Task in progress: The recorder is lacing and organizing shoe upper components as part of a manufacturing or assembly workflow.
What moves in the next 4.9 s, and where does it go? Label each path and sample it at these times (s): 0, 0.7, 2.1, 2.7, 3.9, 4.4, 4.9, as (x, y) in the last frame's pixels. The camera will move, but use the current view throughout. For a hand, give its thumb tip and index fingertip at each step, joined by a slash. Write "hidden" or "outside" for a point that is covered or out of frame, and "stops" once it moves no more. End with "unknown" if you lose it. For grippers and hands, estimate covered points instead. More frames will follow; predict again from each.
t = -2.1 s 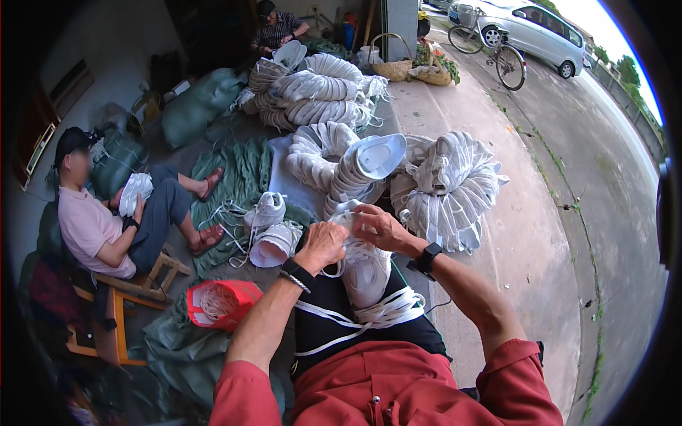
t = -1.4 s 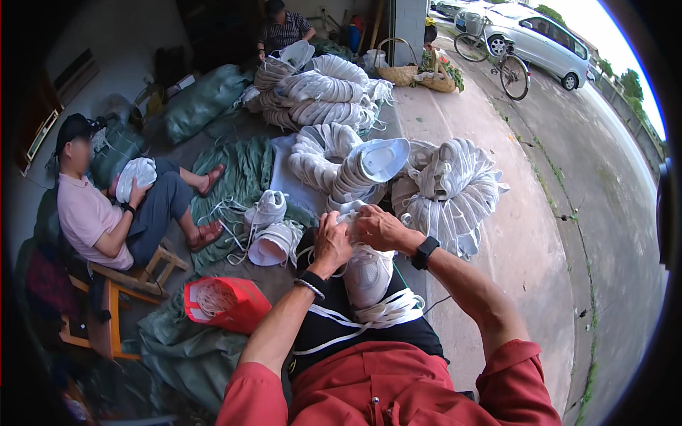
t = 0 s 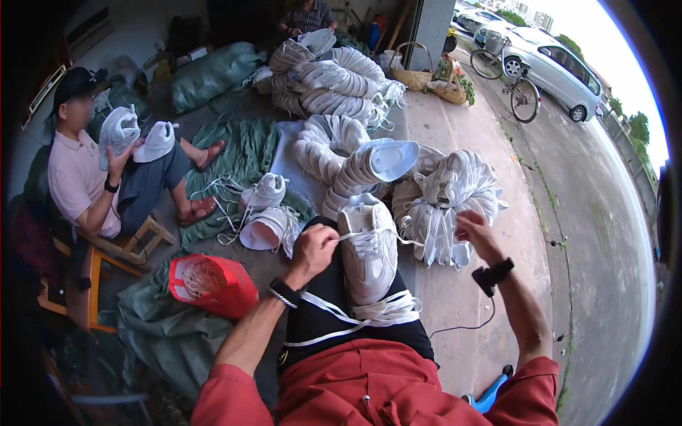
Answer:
left hand: (328, 241)/(326, 237) (352, 241)/(347, 239) (355, 225)/(350, 223) (354, 226)/(347, 223) (364, 238)/(362, 237) (374, 237)/(370, 234) (357, 242)/(358, 244)
right hand: (468, 215)/(466, 218) (375, 238)/(375, 234) (377, 232)/(371, 228) (395, 216)/(396, 215) (495, 222)/(490, 218) (385, 240)/(384, 237) (379, 237)/(378, 233)

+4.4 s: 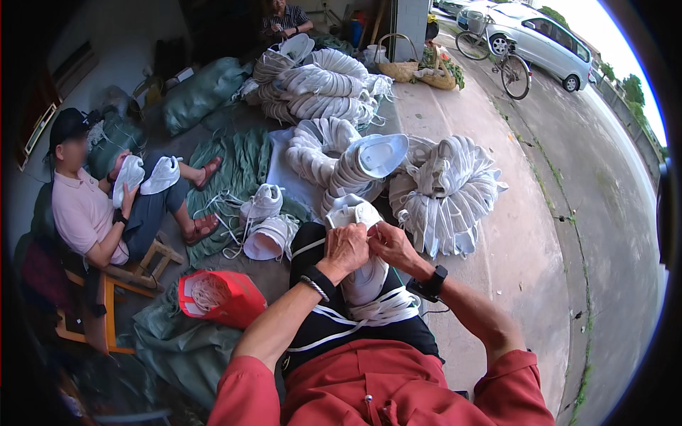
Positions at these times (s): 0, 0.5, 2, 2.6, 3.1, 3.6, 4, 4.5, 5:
white shoelace: (369, 237) (354, 240) (361, 236) (353, 238) (355, 238) (353, 241) (349, 248) (341, 248) (361, 238)
left hand: (363, 238)/(359, 235) (345, 244)/(347, 247) (207, 273)/(207, 274) (195, 324)/(194, 324) (304, 243)/(310, 246) (334, 239)/(334, 242) (336, 235)/(332, 239) (329, 239)/(330, 229) (353, 224)/(353, 216)
right hand: (375, 239)/(374, 236) (368, 237)/(366, 233) (576, 207)/(573, 203) (385, 228)/(386, 232) (373, 225)/(373, 221) (368, 217)/(368, 213) (338, 232)/(338, 226) (342, 239)/(335, 233) (376, 211)/(377, 208)

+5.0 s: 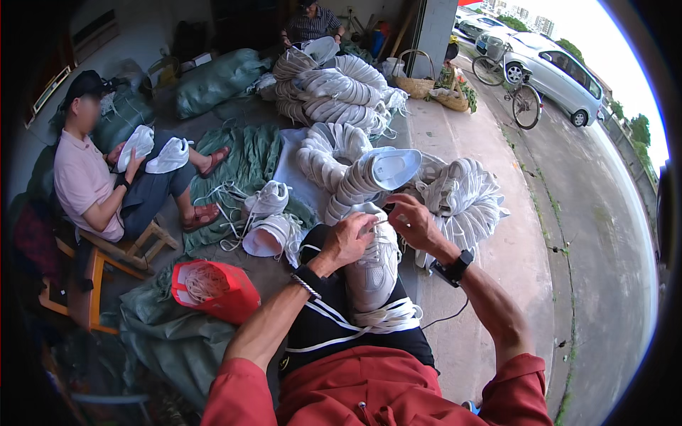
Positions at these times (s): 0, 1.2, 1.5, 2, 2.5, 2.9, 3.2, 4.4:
white shoelace: (376, 245) (371, 246) (344, 243) (361, 241) (355, 239) (364, 238) stops
left hand: (371, 231)/(371, 223) (354, 228)/(349, 226) (274, 239)/(273, 245) (297, 222)/(296, 229) (289, 211)/(297, 211) (270, 227)/(274, 229) (268, 239)/(270, 243) (350, 241)/(345, 252)
right hand: (394, 221)/(396, 218) (388, 236)/(386, 232) (356, 241)/(352, 236) (384, 222)/(381, 235) (371, 250)/(378, 243) (413, 203)/(411, 208) (437, 186)/(434, 192) (446, 215)/(445, 213)

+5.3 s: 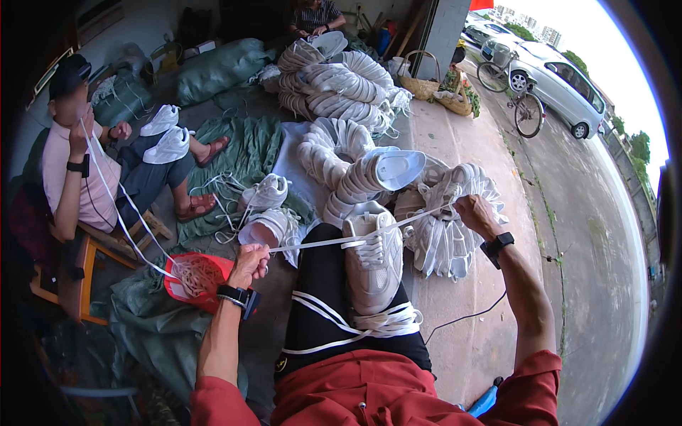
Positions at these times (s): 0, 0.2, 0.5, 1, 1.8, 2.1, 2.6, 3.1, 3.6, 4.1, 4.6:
white shoelace: (369, 239) (369, 238) (372, 237) (370, 237) (371, 241) (374, 243) (370, 248) (369, 248) (364, 256) (363, 254) (374, 247)
left hand: (269, 244)/(267, 254) (275, 238)/(274, 250) (275, 233)/(276, 235) (332, 222)/(333, 220) (347, 239)/(345, 242) (352, 233)/(349, 234) (346, 241)/(343, 243) (347, 241)/(347, 235) (340, 240)/(344, 227) (342, 239)/(343, 228) (375, 228)/(376, 219)
right hand: (457, 205)/(462, 209) (471, 193)/(476, 197) (495, 202)/(497, 205) (506, 207)/(499, 203) (493, 258)/(490, 259) (424, 234)/(420, 239) (392, 232)/(390, 242) (388, 237)/(394, 236) (353, 237)/(350, 232) (355, 240)/(353, 235) (388, 224)/(389, 219)

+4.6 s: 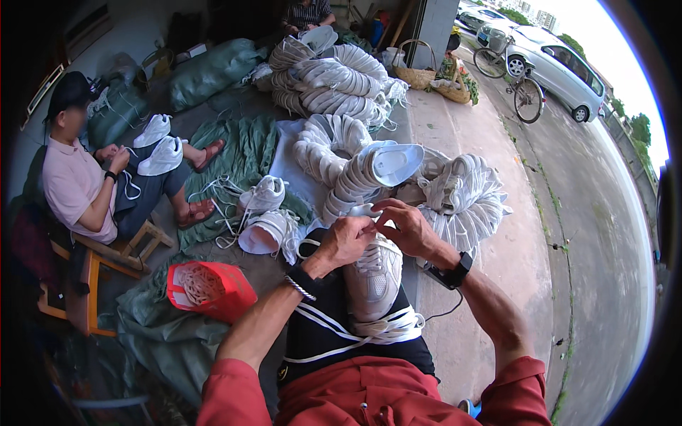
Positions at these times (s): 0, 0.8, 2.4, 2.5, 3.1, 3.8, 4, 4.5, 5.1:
left hand: (371, 232)/(372, 221) (375, 232)/(372, 231) (269, 224)/(270, 226) (249, 234)/(249, 236) (343, 238)/(342, 232) (346, 244)/(345, 245) (346, 244)/(346, 246) (347, 236)/(344, 238) (325, 221)/(323, 218)
right hand: (384, 228)/(385, 222) (384, 237)/(381, 227) (383, 204)/(379, 219) (386, 204)/(381, 219) (459, 188)/(452, 193) (368, 226)/(367, 223) (362, 235)/(361, 234) (360, 237)/(360, 237) (414, 204)/(417, 203)

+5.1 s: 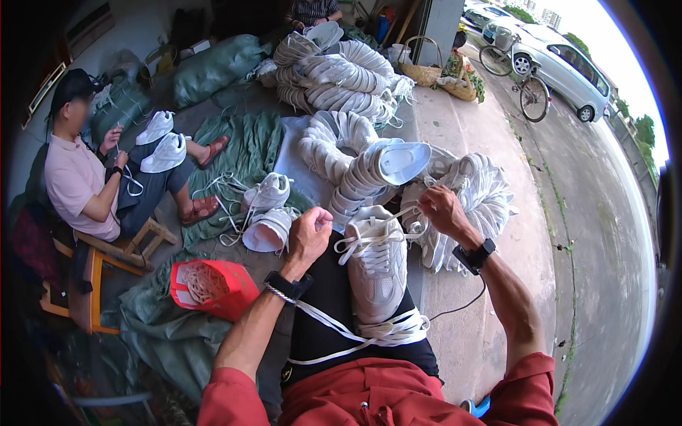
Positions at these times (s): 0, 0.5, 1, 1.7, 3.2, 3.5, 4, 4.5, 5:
left hand: (330, 221)/(328, 218) (378, 217)/(376, 221) (376, 225)/(377, 237) (378, 227)/(381, 236) (345, 257)/(341, 260) (329, 244)/(329, 242) (327, 262)/(330, 261) (339, 256)/(339, 254) (341, 243)/(339, 246)
right hand: (421, 204)/(423, 203) (398, 221)/(394, 226) (392, 240)/(393, 250) (393, 236)/(394, 239) (393, 254)/(400, 248) (403, 257)/(407, 253) (390, 246)/(387, 234) (405, 235)/(409, 234) (403, 241)/(406, 242)

